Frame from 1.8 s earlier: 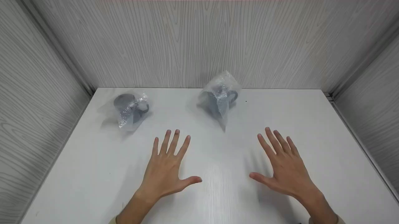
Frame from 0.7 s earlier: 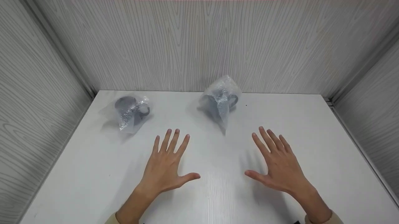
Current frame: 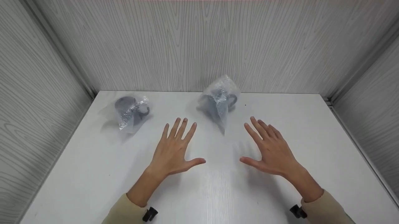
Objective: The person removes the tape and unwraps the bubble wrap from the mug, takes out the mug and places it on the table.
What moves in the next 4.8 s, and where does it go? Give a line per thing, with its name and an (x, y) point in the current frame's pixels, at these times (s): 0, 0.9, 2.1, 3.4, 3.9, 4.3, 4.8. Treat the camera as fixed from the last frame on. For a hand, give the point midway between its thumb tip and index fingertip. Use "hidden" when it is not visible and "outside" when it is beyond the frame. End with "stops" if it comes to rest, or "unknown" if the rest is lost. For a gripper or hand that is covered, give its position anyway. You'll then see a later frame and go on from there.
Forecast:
left hand: (198, 139) (203, 124) (211, 108) (214, 104) (216, 106) (216, 107) (215, 109)
right hand: (240, 138) (230, 124) (224, 109) (221, 103) stops

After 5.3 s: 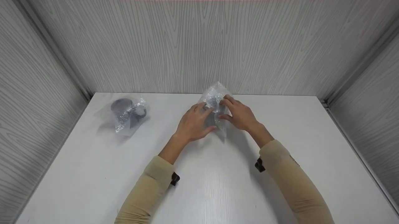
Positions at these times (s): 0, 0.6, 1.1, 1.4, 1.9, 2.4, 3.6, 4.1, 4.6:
dark mug in bubble wrap: (216, 109) (215, 112) (214, 115) (213, 116) (213, 115) (213, 114) (213, 116) (214, 120) (214, 123)
right hand: (217, 108) (216, 111) (216, 114) (216, 115) (217, 114) (222, 108) (221, 107) (222, 112) (223, 116)

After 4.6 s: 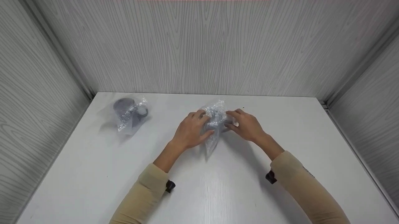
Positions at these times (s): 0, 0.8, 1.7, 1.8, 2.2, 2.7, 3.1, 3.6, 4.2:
dark mug in bubble wrap: (214, 123) (215, 129) (217, 136) (217, 136) (217, 137) (218, 138) stops
left hand: (209, 121) (209, 128) (211, 136) stops
right hand: (223, 116) (224, 123) (227, 132) (227, 132) (229, 135) (231, 138) (231, 142) (231, 147) (232, 148)

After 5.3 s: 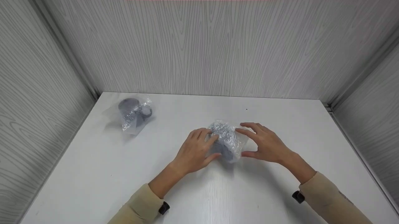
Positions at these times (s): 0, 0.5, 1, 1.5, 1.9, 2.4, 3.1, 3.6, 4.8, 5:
right hand: (235, 140) (235, 140) (236, 142) (237, 144) (237, 147) (236, 149) (232, 152) (234, 151) (237, 133) (237, 134)

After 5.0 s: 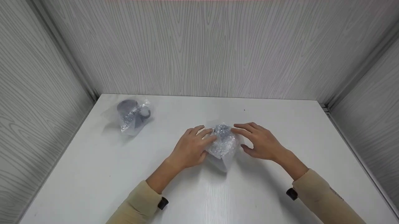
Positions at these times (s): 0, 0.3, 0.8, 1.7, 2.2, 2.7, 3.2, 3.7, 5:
right hand: (234, 135) (234, 136) (235, 139) (234, 143) (234, 145) (234, 146) (235, 147) (239, 156) (234, 154)

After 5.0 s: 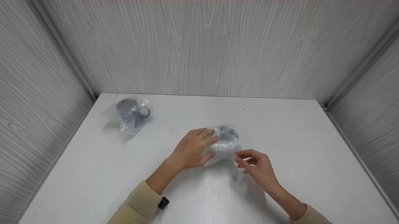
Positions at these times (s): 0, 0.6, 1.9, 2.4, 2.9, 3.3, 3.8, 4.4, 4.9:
left hand: (214, 143) (214, 143) (221, 144) (223, 146) stops
right hand: (233, 154) (231, 152) (229, 151) (230, 153) (231, 152) (230, 151) (229, 152) (228, 150) (226, 149)

